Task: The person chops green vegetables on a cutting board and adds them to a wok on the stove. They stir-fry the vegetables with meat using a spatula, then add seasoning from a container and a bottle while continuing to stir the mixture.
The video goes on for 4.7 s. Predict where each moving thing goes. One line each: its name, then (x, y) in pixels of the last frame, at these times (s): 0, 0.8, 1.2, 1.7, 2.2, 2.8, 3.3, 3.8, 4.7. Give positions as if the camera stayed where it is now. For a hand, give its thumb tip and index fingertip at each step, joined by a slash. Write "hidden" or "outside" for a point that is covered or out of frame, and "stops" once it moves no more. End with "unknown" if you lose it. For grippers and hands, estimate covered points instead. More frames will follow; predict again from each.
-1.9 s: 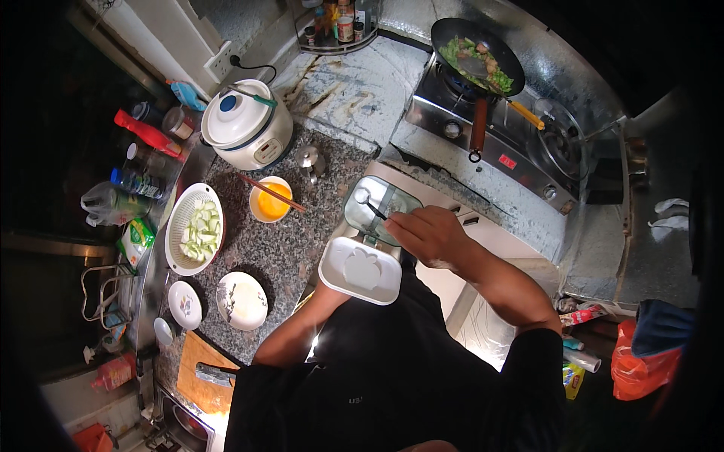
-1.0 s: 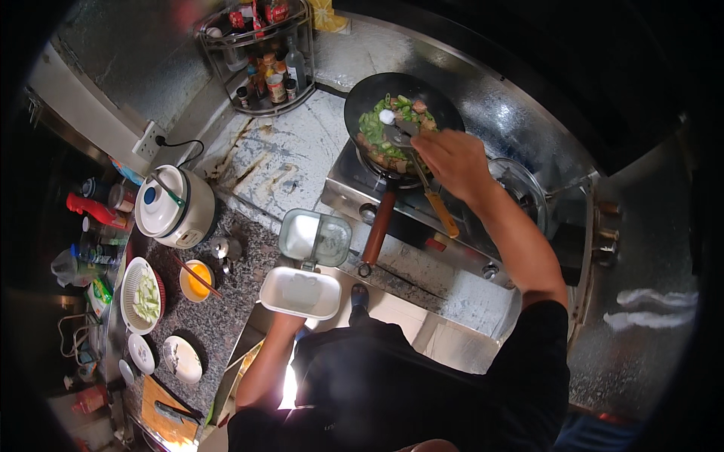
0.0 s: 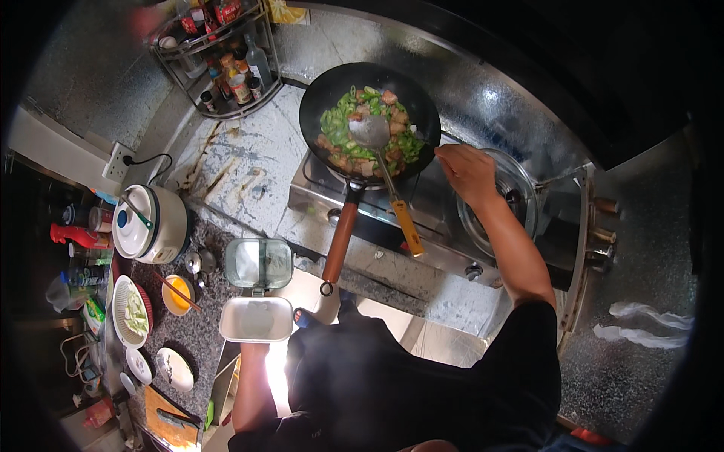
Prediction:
seasoning box with white hinged lid: (258, 267) (278, 270) (265, 289) (280, 256) (283, 249) (228, 200) stops
small seasoning spoon: (425, 140) (272, 276) (262, 283) (282, 267) (303, 251) hidden hidden hidden hidden
metal spatula with yellow handle: (389, 184) (389, 184) (389, 184) (389, 184) (389, 184) (389, 184) (389, 156) (443, 147) (431, 129)
left hand: (242, 315)/(253, 303) (297, 312)/(292, 293) (297, 324)/(289, 302) (280, 297)/(283, 284) (270, 290)/(279, 276) (247, 210)/(254, 215) (263, 227)/(265, 227) (368, 263)/(362, 261) (374, 265)/(367, 263)
right hand: (445, 158)/(442, 152) (309, 289)/(296, 283) (298, 299)/(283, 294) (352, 256)/(343, 250) (344, 264)/(329, 255) (403, 254)/(423, 208) (407, 181)/(416, 173) (467, 111)/(469, 123) (468, 110)/(457, 117)

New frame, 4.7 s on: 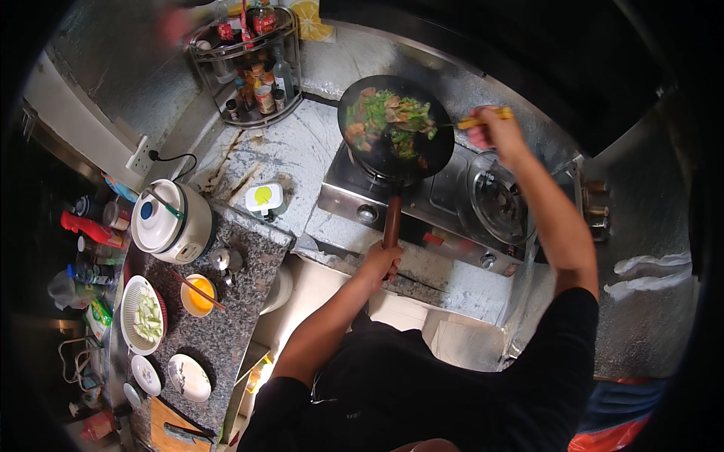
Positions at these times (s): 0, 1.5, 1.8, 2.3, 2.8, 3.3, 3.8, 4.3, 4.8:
metal spatula with yellow handle: (449, 125) (416, 137) (454, 149) (465, 135) (408, 154) (439, 133) (428, 133) (431, 158) (434, 148)
right hand: (477, 109)/(468, 115) (437, 150)/(436, 147) (479, 117)/(475, 129) (488, 112)/(484, 118) (433, 181)/(426, 176) (466, 104)/(459, 114) (451, 125)/(448, 130) (456, 157)/(449, 161) (462, 150)/(454, 151)

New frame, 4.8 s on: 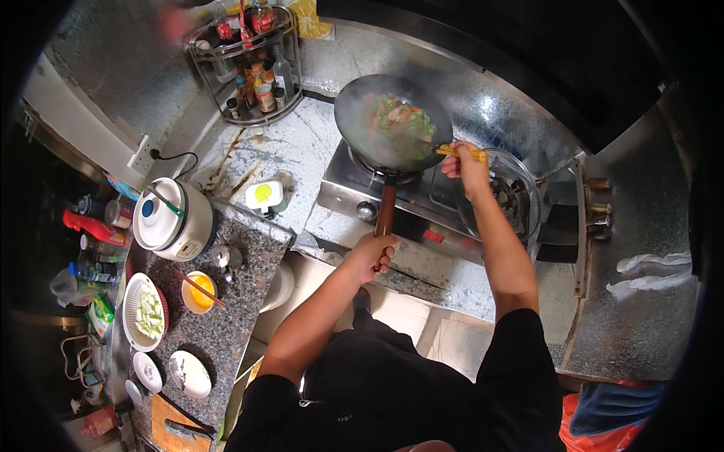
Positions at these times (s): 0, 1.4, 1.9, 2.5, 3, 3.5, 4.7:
metal spatula with yellow handle: (430, 145) (439, 160) (456, 164) (460, 169) (438, 150) (471, 164) (581, 204)
left hand: (399, 239)/(391, 240) (378, 210)/(372, 215) (377, 212)/(371, 215) (379, 215)/(372, 216) (414, 227)/(413, 228) (400, 224)/(392, 228) (389, 197)/(381, 216)
right hand: (460, 146)/(451, 148) (455, 196)/(458, 186) (482, 204)/(480, 183) (485, 212)/(485, 192) (461, 176)/(462, 164) (495, 216)/(498, 198) (570, 282)/(579, 262)

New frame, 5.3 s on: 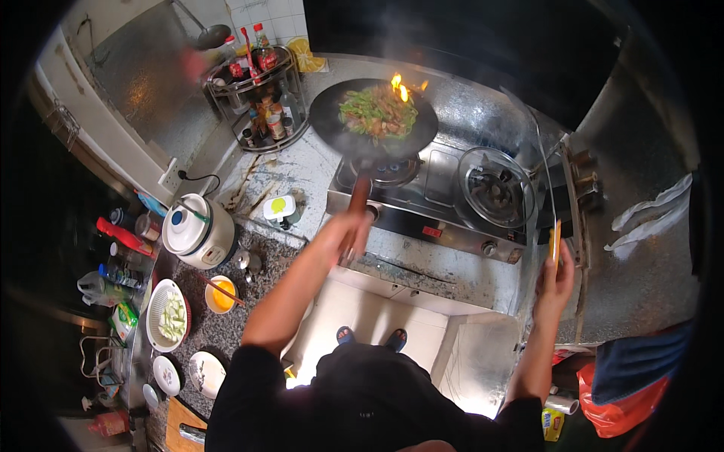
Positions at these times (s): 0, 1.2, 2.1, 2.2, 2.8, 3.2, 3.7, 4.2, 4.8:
seasoning box with white hinged lid: (279, 208) (279, 208) (280, 204) (281, 208) (302, 280) (302, 289) (297, 285) (310, 257) (308, 238)
small seasoning spoon: hidden hidden hidden hidden (286, 292) (285, 299) (288, 286) (300, 258) (400, 123)
black wok with wooden handle: (373, 120) (384, 136) stops
metal spatula with yellow handle: (551, 192) (423, 169) (426, 174) stops
left hand: (372, 218)/(367, 228) (391, 206)/(393, 214) (293, 219)/(298, 227) (293, 222)/(298, 230) (329, 327)/(317, 312) (320, 333)/(316, 319) (313, 330)/(309, 317) (323, 306)/(315, 291) (314, 287)/(309, 275)
right hand: (552, 261)/(562, 244) (443, 201)/(447, 184) (440, 294)/(441, 290) (430, 300)/(431, 296) (319, 303)/(305, 299) (311, 315)/(302, 307) (310, 296)/(305, 293) (328, 269)/(323, 265) (414, 124)/(413, 120)

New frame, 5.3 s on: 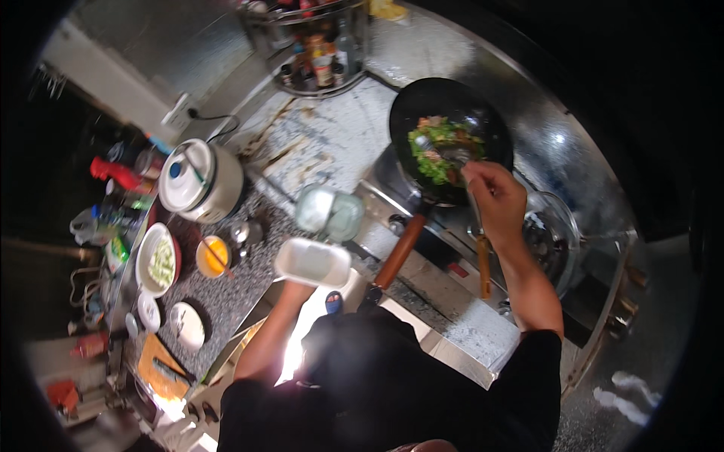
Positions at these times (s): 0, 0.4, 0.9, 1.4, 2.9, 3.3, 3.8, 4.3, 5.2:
seasoning box with white hinged lid: (327, 218) (323, 184) (309, 172) (301, 175) stops
small seasoning spoon: (439, 153) (327, 179) hidden hidden hidden hidden hidden hidden hidden
clear plastic bottle with blue label: (119, 217) (119, 217) (119, 217) (119, 217) (216, 355) (204, 373) (222, 413) (211, 404) (225, 357)
blue bottle cap: (95, 211) (95, 211) (95, 211) (95, 211) (154, 432) (154, 423) (199, 425) (218, 318) (216, 305)
left hand: (325, 266)/(325, 253) (331, 216)/(335, 211) (328, 198)/(315, 198) (254, 336)/(251, 330) (189, 387)/(197, 375) (181, 401)/(189, 390) (231, 423)/(210, 406) (236, 409)/(218, 390) (231, 380)/(220, 364)
right hand: (468, 175)/(466, 166) (375, 212)/(369, 180) (408, 303)/(405, 288) (168, 269)/(154, 250) (155, 415)/(152, 413) (156, 414)/(154, 410) (204, 423)/(201, 415) (225, 319)/(216, 309) (265, 347)/(244, 343)

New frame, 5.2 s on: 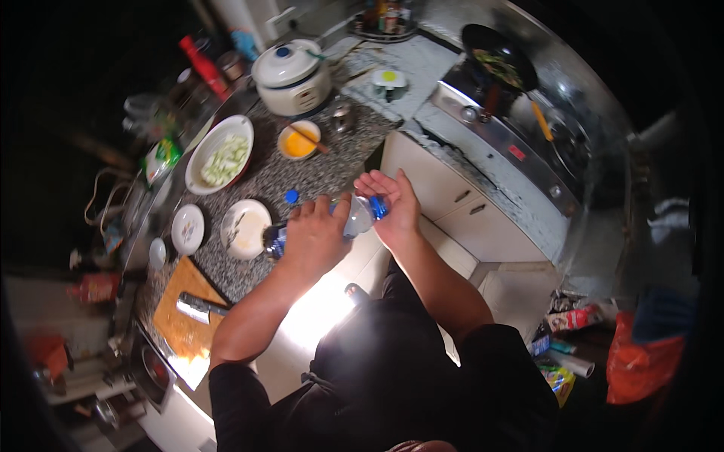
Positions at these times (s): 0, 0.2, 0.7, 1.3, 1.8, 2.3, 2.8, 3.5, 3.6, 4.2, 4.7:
clear plastic bottle with blue label: (322, 225) (352, 188) (420, 102) (421, 86) (425, 77) (453, 58) (479, 44) (471, 22) (472, 20) (481, 51) (468, 60)
left hand: (345, 232)/(345, 193) (369, 188)/(390, 158) (456, 106)/(458, 91) (452, 83)/(454, 72) (456, 72)/(463, 60) (479, 61)/(493, 43) (502, 59)/(477, 29) (503, 38)/(510, 32) (505, 39)/(512, 32) (497, 62)/(492, 32) (485, 76)/(461, 48)
right hand: (400, 171)/(372, 175) (432, 155)/(408, 152) (471, 101)/(455, 98) (470, 90)/(459, 84) (475, 86)/(462, 79) (502, 72)/(492, 67) (502, 41)/(498, 44) (506, 46)/(496, 41) (504, 46)/(497, 41) (517, 43)/(513, 39) (519, 28)/(514, 24)

